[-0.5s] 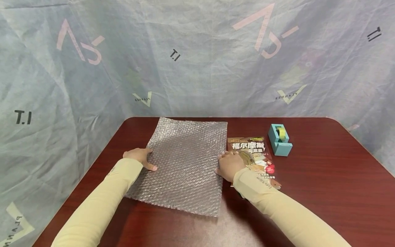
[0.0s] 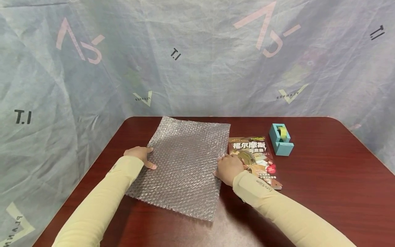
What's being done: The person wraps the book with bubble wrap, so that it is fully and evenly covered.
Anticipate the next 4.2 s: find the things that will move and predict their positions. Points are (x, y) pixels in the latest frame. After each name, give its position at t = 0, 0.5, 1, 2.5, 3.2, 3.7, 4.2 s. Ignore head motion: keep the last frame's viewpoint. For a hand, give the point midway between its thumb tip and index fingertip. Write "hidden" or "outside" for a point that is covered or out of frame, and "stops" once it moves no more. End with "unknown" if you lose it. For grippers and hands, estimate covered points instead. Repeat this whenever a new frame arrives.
left hand: (153, 158) (152, 158) (151, 158) (153, 159) (156, 153) (160, 147) (172, 141)
right hand: (219, 169) (219, 171) (219, 171) (215, 166) (215, 164) (220, 159) (229, 152)

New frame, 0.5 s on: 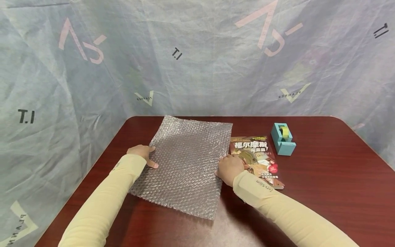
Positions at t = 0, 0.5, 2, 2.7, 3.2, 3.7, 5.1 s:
left hand: (154, 157) (154, 157) (155, 158) (158, 152) (162, 146) (174, 141) (228, 152)
right hand: (221, 170) (221, 170) (217, 165) (217, 164) (222, 159) (231, 151) (270, 160)

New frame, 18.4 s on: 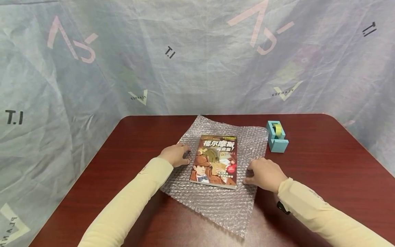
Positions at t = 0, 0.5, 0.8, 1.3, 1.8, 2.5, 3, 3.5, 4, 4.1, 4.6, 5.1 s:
left hand: (190, 156) (189, 168) (192, 177) (189, 196) (188, 195) (194, 185) (195, 175) (203, 166) (204, 166) (204, 167) (208, 169) (214, 171)
right hand: (248, 182) (247, 171) (245, 178) (249, 193) (247, 187) (245, 184) (249, 182) (248, 180) (246, 177) (244, 176) (233, 172) (230, 175)

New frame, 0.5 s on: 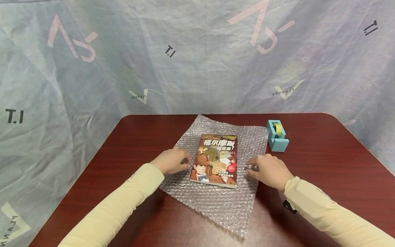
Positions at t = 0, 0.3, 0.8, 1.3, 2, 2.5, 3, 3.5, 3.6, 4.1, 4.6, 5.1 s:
left hand: (189, 167) (192, 176) (189, 195) (188, 194) (194, 184) (195, 174) (203, 166) (204, 166) (205, 166) (208, 168) (214, 170) (221, 173)
right hand: (247, 171) (245, 177) (249, 192) (247, 187) (245, 183) (249, 181) (248, 180) (246, 176) (245, 175) (233, 171) (230, 174) (230, 175)

